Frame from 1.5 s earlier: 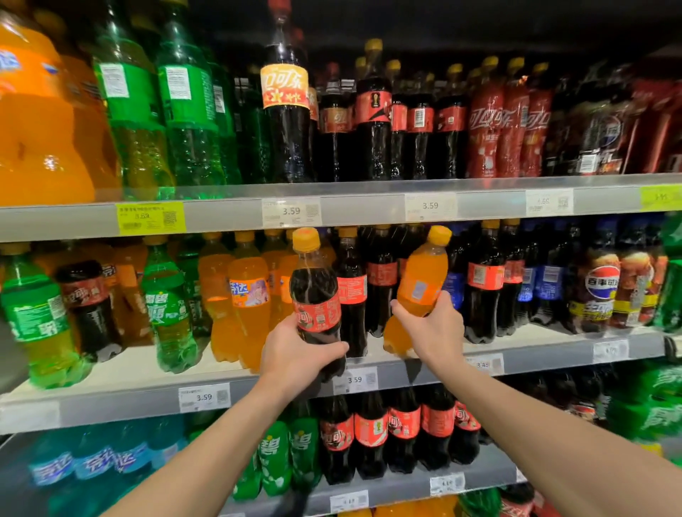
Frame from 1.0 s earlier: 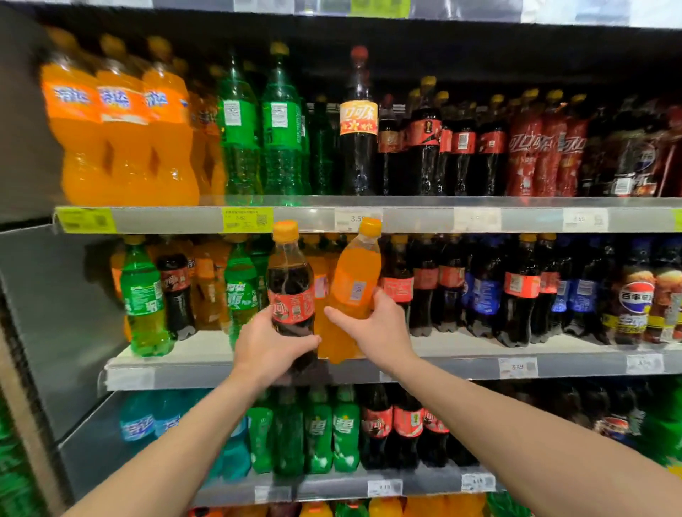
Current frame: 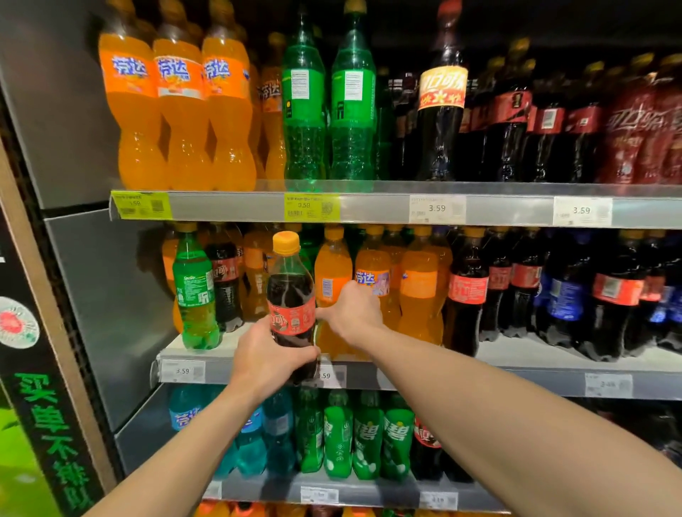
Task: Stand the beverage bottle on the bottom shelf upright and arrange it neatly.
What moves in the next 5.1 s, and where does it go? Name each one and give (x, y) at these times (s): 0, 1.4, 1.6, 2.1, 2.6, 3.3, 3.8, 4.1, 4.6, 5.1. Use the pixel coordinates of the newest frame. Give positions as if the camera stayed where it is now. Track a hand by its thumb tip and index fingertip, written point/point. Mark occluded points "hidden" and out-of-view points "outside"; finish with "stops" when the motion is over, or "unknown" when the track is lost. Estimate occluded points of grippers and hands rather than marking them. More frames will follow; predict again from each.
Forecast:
cola bottle with red label and yellow cap: (291, 309) (455, 302) (514, 315) (541, 296) (508, 292) (509, 291) (509, 291) (509, 291) (504, 291) (494, 291)
cola bottle with red barcode label: (615, 294) (615, 294) (615, 294) (615, 294) (615, 294) (612, 292) (568, 294) (538, 289) (531, 288) (541, 290)
left hand: (319, 350)/(302, 338) (484, 352)/(465, 327) (537, 365)/(520, 336) (486, 322)/(454, 307) (475, 324)/(452, 314) (564, 317)/(562, 331) (564, 323)/(561, 339) (539, 319)/(539, 331) (525, 326)/(513, 330) (510, 321)/(502, 336)
right hand: (308, 307)/(334, 305) (487, 264)/(465, 311) (515, 333)/(511, 316) (526, 313)/(535, 299) (501, 305)/(507, 293) (589, 315)/(625, 314) (555, 323)/(579, 317) (526, 317)/(549, 311) (519, 314)/(542, 310) (529, 315)/(547, 314)

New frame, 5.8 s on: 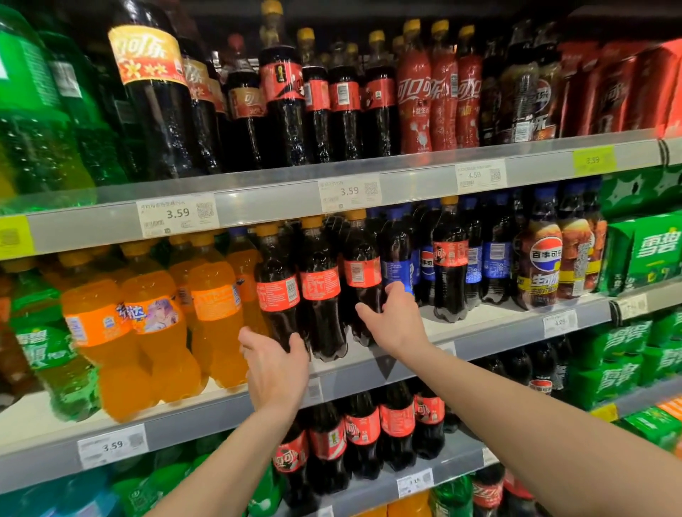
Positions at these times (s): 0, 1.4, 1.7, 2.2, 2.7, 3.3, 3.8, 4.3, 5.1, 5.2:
cola bottle with red and black label: (450, 258) (450, 258) (450, 258) (459, 257) (447, 271) (401, 278) (400, 274) (401, 274) (394, 298) (372, 310)
Pepsi bottle with blue label: (397, 267) (397, 267) (397, 267) (397, 267) (397, 267) (411, 266) (415, 271) (442, 266) stops
left hand: (292, 332)/(263, 333) (348, 314)/(357, 343) (397, 288)/(405, 314) (425, 289)/(433, 297) (477, 284)/(440, 248) (422, 273)/(397, 271) (421, 277)/(397, 266) (420, 277)/(398, 260) (424, 287)/(394, 280) (405, 286)/(375, 284)
right hand: (358, 302)/(380, 298) (378, 300)/(386, 298) (420, 280)/(435, 281) (433, 275)/(465, 272) (430, 303)/(421, 285) (401, 295)/(414, 281) (406, 295)/(430, 290) (434, 290)/(458, 286) (416, 276)/(411, 319) (396, 268)/(393, 323)

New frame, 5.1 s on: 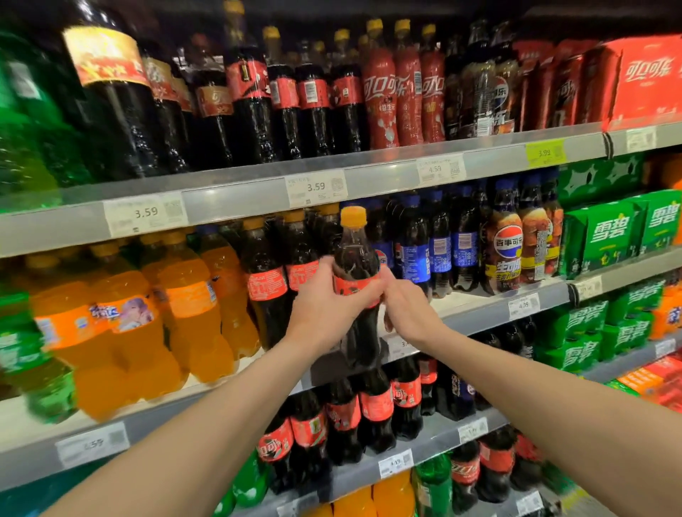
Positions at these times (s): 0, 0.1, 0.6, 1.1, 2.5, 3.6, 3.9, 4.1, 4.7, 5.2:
cola bottle with red and black label: (357, 287) (337, 299) (153, 321) (206, 263) (277, 251) (314, 85) (297, 92) (294, 96) (293, 98) (295, 90)
left hand: (386, 276)/(360, 270) (368, 276)/(341, 276) (180, 285)/(157, 289) (210, 205)/(201, 226) (243, 224)/(242, 215) (264, 114)/(280, 111) (269, 113)/(281, 114) (275, 126)/(285, 124) (269, 108)/(282, 115) (133, 98)/(156, 110)
right hand: (383, 267)/(379, 308) (362, 259)/(361, 312) (180, 254)/(152, 303) (230, 220)/(216, 284) (239, 286)/(245, 265) (284, 92)/(314, 98) (271, 96)/(295, 104) (271, 101)/(304, 106) (285, 135)/(320, 120) (167, 117)/(158, 113)

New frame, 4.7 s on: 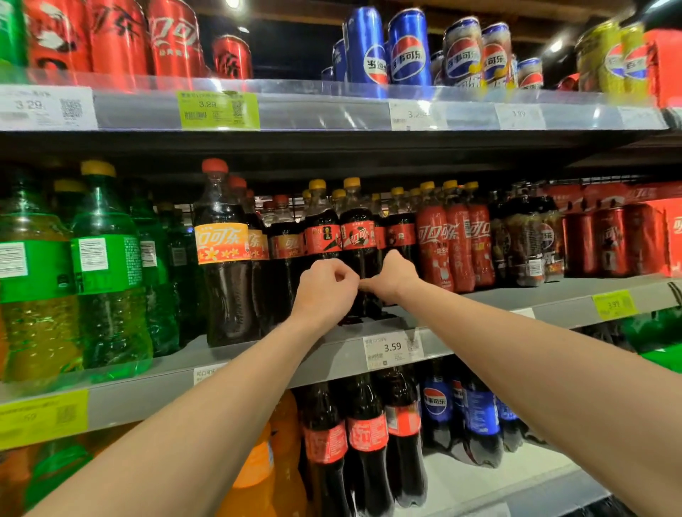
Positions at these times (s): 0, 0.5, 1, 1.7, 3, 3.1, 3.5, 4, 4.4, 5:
cola bottle with red and black label: outside outside outside outside outside outside (15, 500) (272, 272) (343, 234) (323, 246)
left hand: (350, 270)/(361, 276) (259, 296)/(276, 304) outside outside/(10, 512) outside outside outside (224, 275)/(244, 298) (308, 242)/(322, 236) (312, 273)/(308, 253)
right hand: (354, 282)/(384, 266) (277, 301)/(270, 298) outside outside/(42, 491) outside outside outside/(36, 452) (207, 279)/(284, 239) (316, 241)/(351, 207) (297, 256)/(324, 249)

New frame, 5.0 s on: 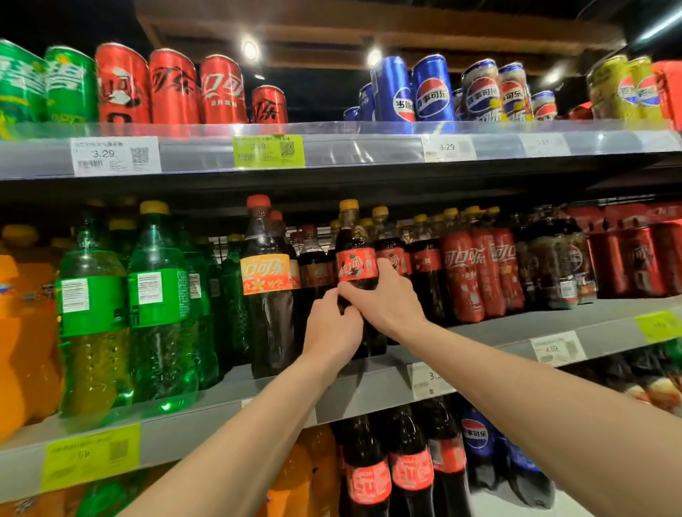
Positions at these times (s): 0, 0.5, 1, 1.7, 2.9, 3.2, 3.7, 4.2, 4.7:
left hand: (349, 300)/(343, 280) (346, 295)/(351, 284) (223, 429)/(247, 431) outside outside outside outside outside outside
right hand: (335, 283)/(359, 277) (355, 284)/(385, 263) (242, 423)/(233, 425) outside outside outside/(163, 498) outside/(148, 514) outside outside

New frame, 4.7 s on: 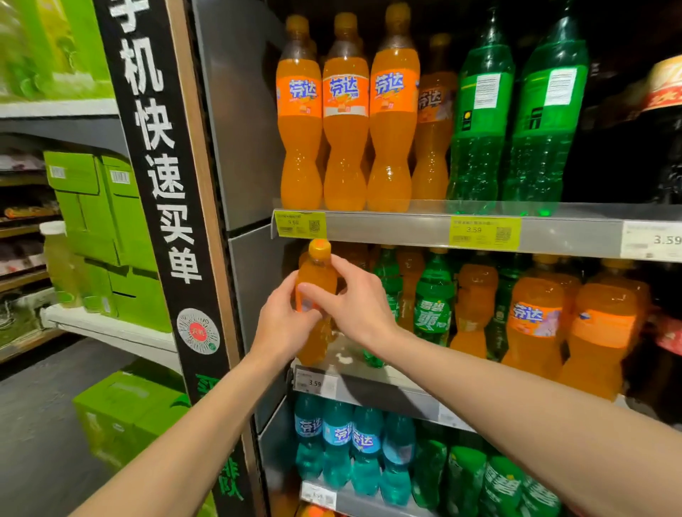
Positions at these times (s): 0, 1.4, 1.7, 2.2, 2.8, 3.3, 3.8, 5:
green Sprite bottle with yellow cap: (386, 293) (386, 293) (381, 312) (383, 307) (400, 314) (405, 307) stops
green Sprite bottle with white lettering: (434, 306) (434, 306) (433, 317) (444, 314) (447, 316) (456, 319) (462, 328) (442, 309)
orange Fanta bottle with cartoon label: (536, 320) (536, 320) (536, 320) (536, 320) (536, 320) (536, 320) (552, 334) (343, 309)
left hand: (327, 298)/(315, 271) (328, 297)/(334, 303) (381, 278)/(369, 276) (400, 291)/(388, 293) (424, 290)/(380, 269) (429, 274)/(391, 257) (499, 298)/(484, 283) (341, 316)/(337, 295)
right hand: (298, 281)/(314, 258) (322, 270)/(329, 275) (383, 263)/(395, 284) (433, 269)/(458, 290) (429, 292)/(461, 295) (500, 277)/(516, 264) (526, 297)/(556, 294) (316, 293)/(340, 267)

